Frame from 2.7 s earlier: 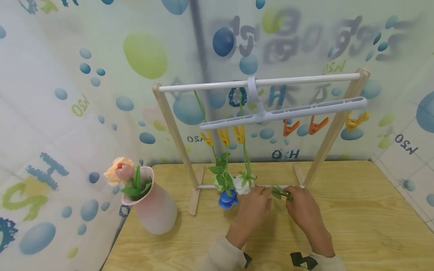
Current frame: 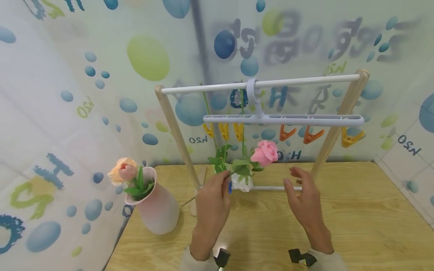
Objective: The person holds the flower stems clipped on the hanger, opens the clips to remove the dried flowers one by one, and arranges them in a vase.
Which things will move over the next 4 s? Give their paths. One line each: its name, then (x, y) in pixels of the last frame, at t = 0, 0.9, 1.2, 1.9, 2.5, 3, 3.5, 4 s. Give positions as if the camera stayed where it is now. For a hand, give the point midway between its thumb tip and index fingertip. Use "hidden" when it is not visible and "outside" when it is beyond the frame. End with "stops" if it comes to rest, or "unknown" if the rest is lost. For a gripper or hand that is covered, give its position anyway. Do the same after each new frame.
pink rose: (260, 157) (227, 149) (219, 146) (164, 140) (148, 138) (149, 146) (149, 146) (146, 147)
white rose: (242, 181) (242, 181) (242, 181) (239, 189) (243, 192) (246, 194) stops
left hand: (226, 177) (190, 161) (181, 160) (152, 162) (142, 165) (142, 178) (136, 174) (156, 165)
right hand: (286, 174) (252, 168) (244, 168) (238, 172) (242, 181) stops

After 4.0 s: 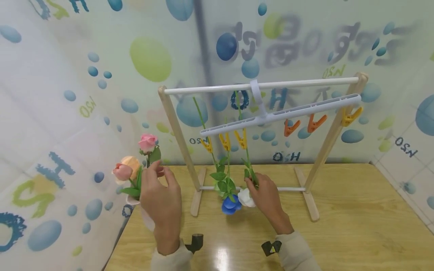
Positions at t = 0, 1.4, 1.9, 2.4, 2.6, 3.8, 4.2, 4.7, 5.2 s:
white rose: (246, 195) (245, 197) (244, 197) (249, 198) (255, 200) (314, 193) (296, 177) (280, 173) (264, 160)
left hand: (158, 165) (236, 137) (239, 140) (239, 142) (238, 141) (255, 194) (254, 203) (234, 199) (215, 186)
right hand: (244, 183) (242, 184) (243, 185) (248, 185) (251, 187) (281, 192) (284, 187) (293, 173) (285, 174)

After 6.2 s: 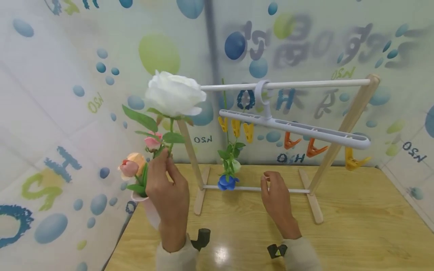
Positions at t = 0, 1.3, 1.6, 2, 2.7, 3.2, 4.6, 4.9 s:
white rose: (174, 100) (192, 126) (196, 132) (168, 143) (173, 149) stops
blue rose: (227, 182) (227, 182) (220, 185) (223, 185) (218, 199) (219, 207) (249, 210) (263, 210)
left hand: (165, 153) (165, 166) (166, 166) (156, 172) (148, 174) (198, 160) (226, 142) (228, 147)
right hand: (259, 176) (229, 175) (226, 179) (221, 181) (218, 185) (218, 193) (244, 193) (257, 190)

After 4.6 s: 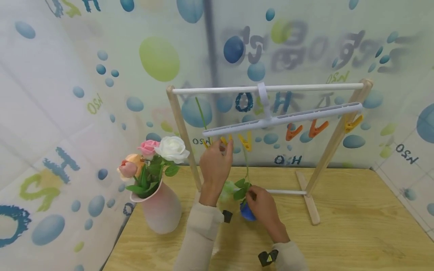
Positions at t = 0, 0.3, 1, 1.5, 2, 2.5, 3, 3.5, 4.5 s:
blue rose: (248, 210) (261, 210) (298, 208) (287, 184) (270, 177) (256, 163) (258, 147) (210, 147) (166, 148)
left hand: (225, 143) (227, 148) (253, 189) (253, 199) (249, 201) (229, 186) (215, 165) (178, 158) (153, 176)
right hand: (242, 194) (255, 191) (269, 196) (267, 191) (263, 189) (264, 184) (262, 187) (259, 187) (244, 184)

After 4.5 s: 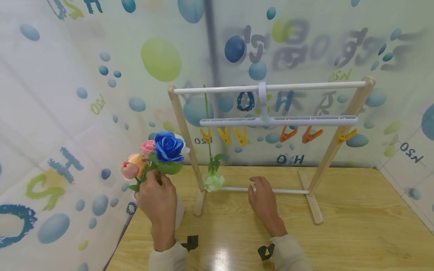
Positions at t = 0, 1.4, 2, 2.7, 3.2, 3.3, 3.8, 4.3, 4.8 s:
blue rose: (168, 148) (167, 160) stops
pale green rose: (214, 181) (213, 188) (207, 188) (214, 191) (208, 195) (208, 195) (210, 199) (224, 206) (243, 207)
left hand: (156, 175) (148, 179) (149, 188) (200, 169) (198, 145) (199, 143) (206, 144) (204, 145) (202, 143)
right hand: (246, 183) (218, 185) (207, 186) (205, 192) (203, 195) (204, 198) (207, 196) (218, 202) (237, 200)

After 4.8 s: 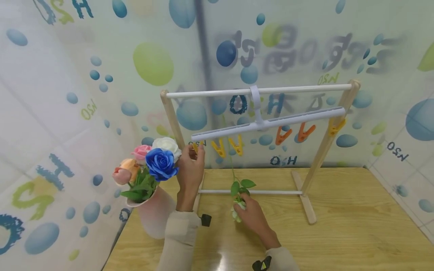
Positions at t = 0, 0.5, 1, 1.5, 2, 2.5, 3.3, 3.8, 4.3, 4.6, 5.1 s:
pale green rose: (238, 209) (250, 207) (257, 206) (266, 200) (272, 195) (275, 190) (282, 167) (286, 163) (261, 145) (222, 124) (186, 121)
left hand: (195, 146) (192, 145) (202, 160) (227, 171) (242, 190) (245, 193) (237, 183) (222, 172) (192, 164) (174, 160) (155, 160)
right hand: (231, 203) (243, 199) (249, 199) (260, 200) (268, 197) (274, 192) (299, 177) (305, 179) (308, 177) (311, 174) (313, 168)

